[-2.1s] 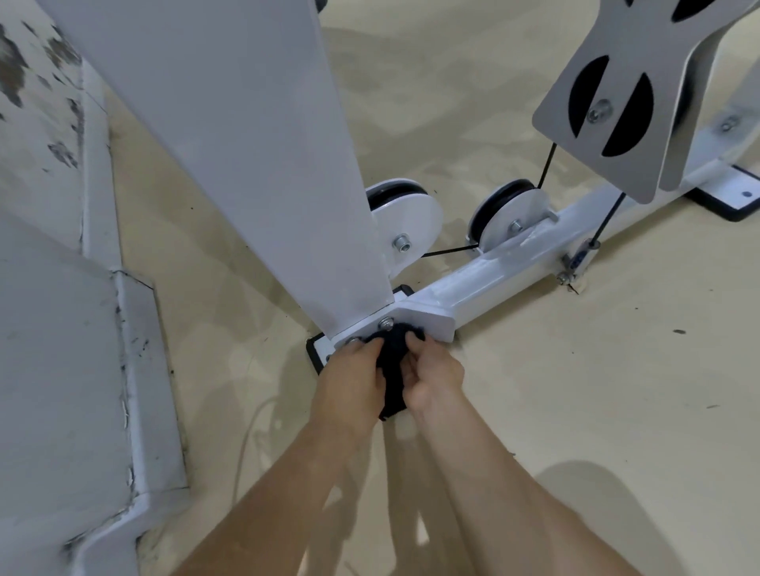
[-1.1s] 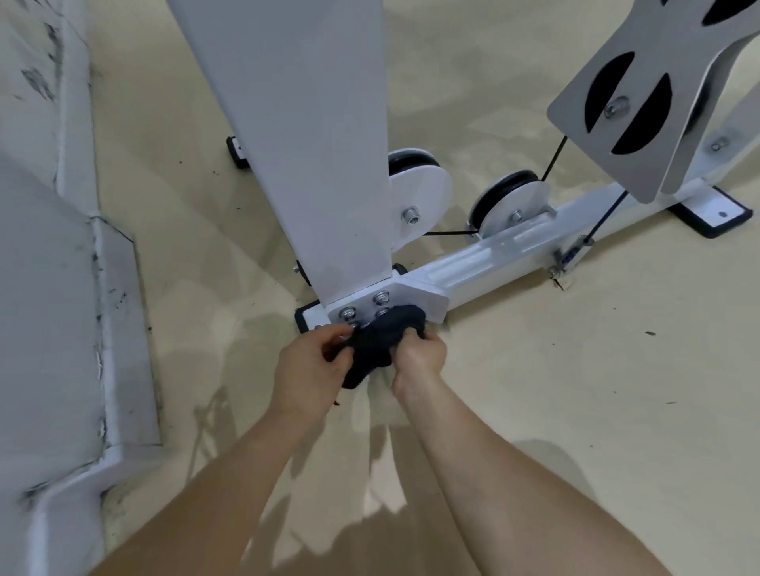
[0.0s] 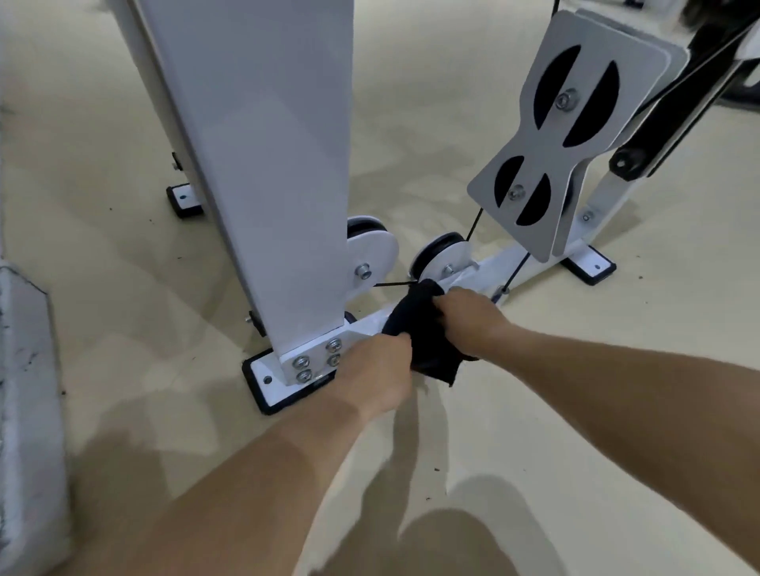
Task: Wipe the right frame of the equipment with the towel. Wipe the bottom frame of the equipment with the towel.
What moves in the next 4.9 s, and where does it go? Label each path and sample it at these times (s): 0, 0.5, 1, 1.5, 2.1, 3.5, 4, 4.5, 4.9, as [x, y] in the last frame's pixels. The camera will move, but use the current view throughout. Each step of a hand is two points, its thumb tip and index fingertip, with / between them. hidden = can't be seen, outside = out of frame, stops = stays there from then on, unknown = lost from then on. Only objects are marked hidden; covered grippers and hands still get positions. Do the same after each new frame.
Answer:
black towel: [424, 329] [395, 334] [404, 298] [452, 288] [451, 267] [461, 269] [446, 282] [459, 301] [458, 321]
left hand: [392, 360]/[394, 354] [407, 336]/[382, 352] [405, 310]/[399, 298] [440, 303]/[446, 306] [467, 283]/[434, 240] [437, 274]/[438, 232] [449, 319]/[441, 292] [445, 313]/[451, 302] [425, 361]/[433, 339]
right hand: [443, 316]/[438, 313] [415, 343]/[408, 333] [403, 348]/[389, 319] [463, 292]/[454, 274] [476, 300]/[463, 265] [461, 319]/[453, 286] [456, 318]/[457, 287] [450, 329]/[458, 308] [464, 339]/[462, 312]

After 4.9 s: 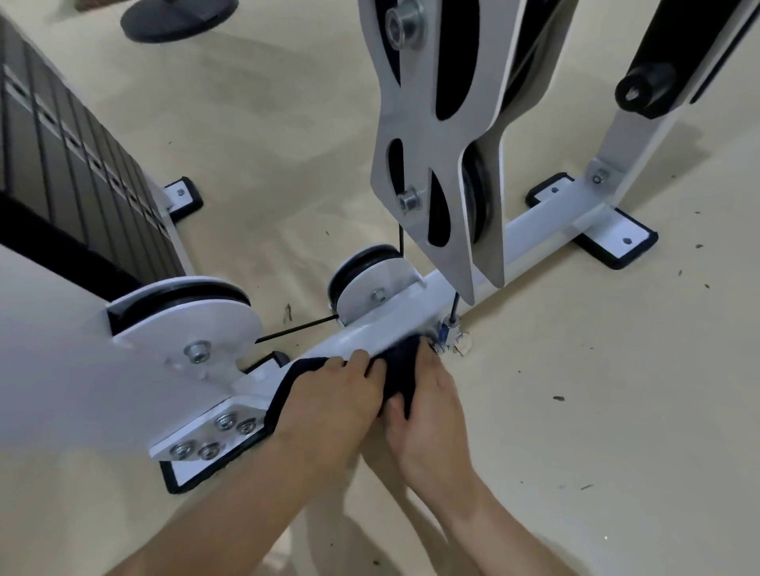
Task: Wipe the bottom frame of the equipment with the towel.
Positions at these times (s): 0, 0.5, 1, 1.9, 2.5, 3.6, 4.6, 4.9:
black towel: [394, 368] [404, 351] [342, 388] [373, 366] [424, 232] [450, 59] [321, 102] outside
left hand: [349, 429]/[356, 400] [386, 418]/[401, 344] [297, 467]/[329, 407] [324, 353]/[318, 380] [420, 210]/[419, 236] outside [329, 78]/[298, 34] outside
right hand: [399, 397]/[403, 353] [396, 359]/[397, 339] [343, 400]/[322, 390] [400, 359]/[393, 351] [474, 293]/[452, 278] outside outside outside

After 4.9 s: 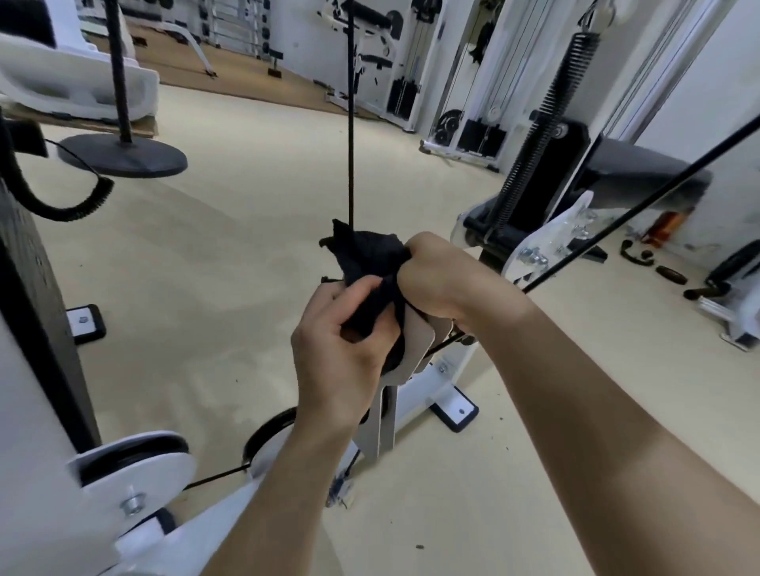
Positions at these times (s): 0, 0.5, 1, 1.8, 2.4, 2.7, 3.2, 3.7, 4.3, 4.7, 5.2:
black towel: [370, 279] [341, 302] [345, 378] [381, 442] [356, 411] [334, 452] [338, 454] [338, 432] [415, 487] [377, 447] [387, 465]
left hand: [387, 309]/[389, 282] [354, 329]/[346, 307] [361, 395]/[358, 393] [356, 413]/[359, 414] [322, 341]/[330, 356] [340, 423]/[331, 432] [340, 433]/[338, 421] [323, 402]/[329, 392] [368, 415]/[372, 356] [416, 359]/[409, 308] [403, 353]/[371, 279]
right hand: [400, 274]/[390, 282] [408, 369]/[360, 346] [401, 330]/[414, 323] [405, 322]/[419, 322] [404, 328]/[419, 323] [374, 405]/[407, 367] [355, 425]/[367, 447] [370, 438]/[383, 463] [456, 450]/[445, 414] [400, 409]/[376, 368] [401, 421]/[364, 409]

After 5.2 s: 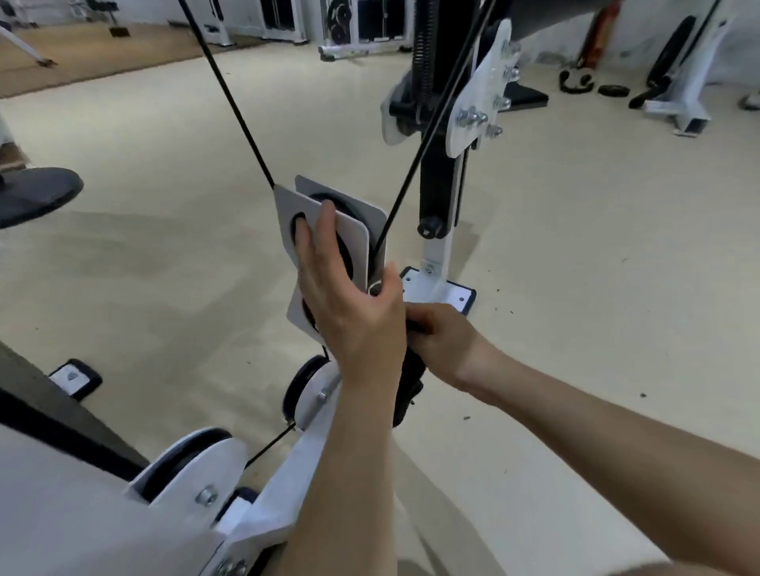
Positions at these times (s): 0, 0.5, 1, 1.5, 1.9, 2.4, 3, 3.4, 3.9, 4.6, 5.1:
black towel: [410, 371] [410, 344] [402, 290] [388, 301] [367, 341] [374, 310] [390, 293] [405, 276] [370, 305] [410, 273] [387, 303]
left hand: [384, 268]/[321, 208] [394, 338]/[348, 316] [389, 304]/[372, 298] [385, 315]/[385, 322] [373, 325]/[357, 330] [374, 322]/[367, 329] [444, 269]/[430, 259] [351, 205]/[368, 214] [366, 205]/[397, 194] [374, 201]/[385, 191] [360, 216]/[390, 215]
right hand: [408, 330]/[369, 333] [419, 339]/[375, 310] [390, 294]/[378, 283] [396, 300]/[368, 285] [349, 315]/[339, 308] [358, 279]/[336, 264] [405, 310]/[418, 314] [397, 241]/[364, 212] [342, 263]/[327, 257] [389, 226]/[377, 209] [389, 283]/[353, 263]

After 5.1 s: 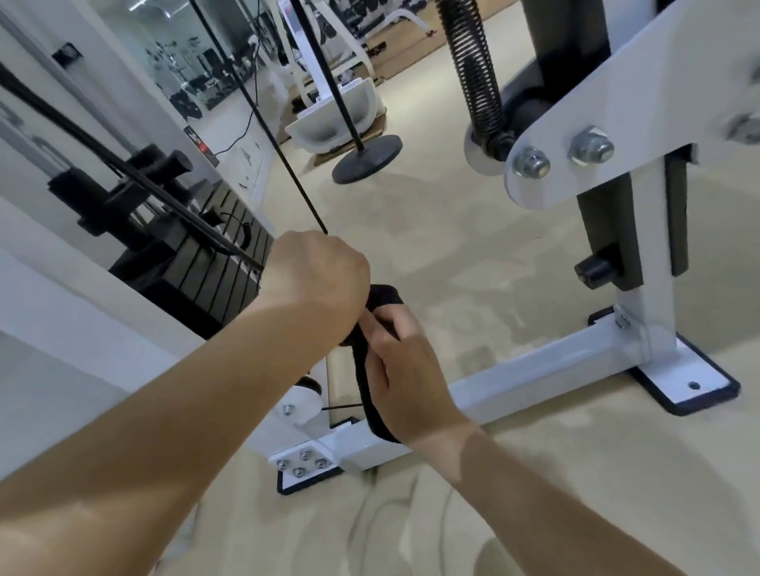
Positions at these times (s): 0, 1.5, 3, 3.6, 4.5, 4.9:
black towel: [369, 354] [413, 347] [459, 383] [531, 406] [511, 386] [572, 389]
left hand: [336, 275]/[338, 286] [408, 371]/[398, 331] [476, 419]/[485, 371] [511, 389]/[511, 369] [489, 371]/[486, 330] [555, 376]/[538, 346]
right hand: [381, 336]/[357, 307] [403, 333]/[388, 316] [463, 418]/[461, 398] [557, 389]/[546, 376] [535, 406]/[520, 371] [636, 395]/[637, 352]

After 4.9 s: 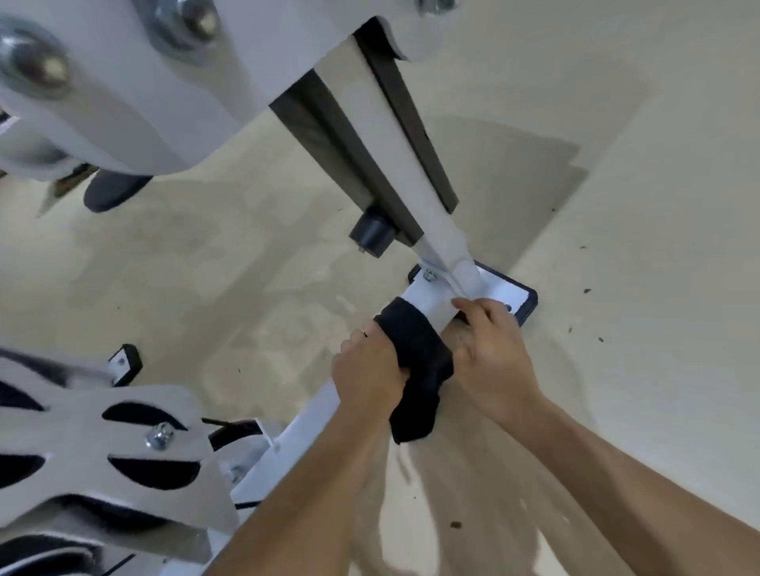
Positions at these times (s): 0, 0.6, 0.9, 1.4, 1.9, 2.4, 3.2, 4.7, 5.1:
black towel: [419, 362] [392, 353] [354, 395] [381, 392] [432, 313] [473, 259] [464, 248] outside outside
left hand: [399, 356]/[373, 331] [375, 354]/[360, 346] [330, 405]/[310, 374] [356, 388]/[344, 351] [407, 332]/[391, 281] [480, 315]/[481, 333] [489, 294]/[487, 235] outside [266, 25]/outside
right hand: [471, 347]/[458, 300] [393, 391]/[396, 333] [348, 499]/[348, 407] [375, 428]/[365, 410] [422, 373]/[418, 347] [492, 299]/[468, 265] [482, 272]/[460, 268] outside outside

